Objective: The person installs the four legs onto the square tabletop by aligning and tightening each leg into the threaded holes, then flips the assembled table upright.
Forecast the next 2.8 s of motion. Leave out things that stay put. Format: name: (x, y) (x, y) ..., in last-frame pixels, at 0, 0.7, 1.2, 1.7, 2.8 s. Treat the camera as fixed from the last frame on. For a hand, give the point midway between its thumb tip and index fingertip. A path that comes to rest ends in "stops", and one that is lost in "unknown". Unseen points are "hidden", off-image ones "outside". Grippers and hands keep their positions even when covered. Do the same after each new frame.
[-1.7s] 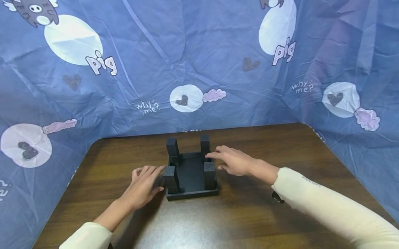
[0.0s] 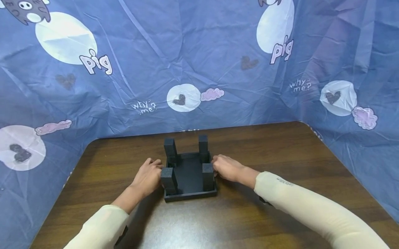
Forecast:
small black square table with four legs: (188, 172) (193, 169) (198, 167) (199, 160) (206, 166)
left hand: (162, 176) (165, 178) (168, 174) (171, 172) (174, 165)
right hand: (213, 171) (218, 166) (225, 166) (225, 164) (233, 158)

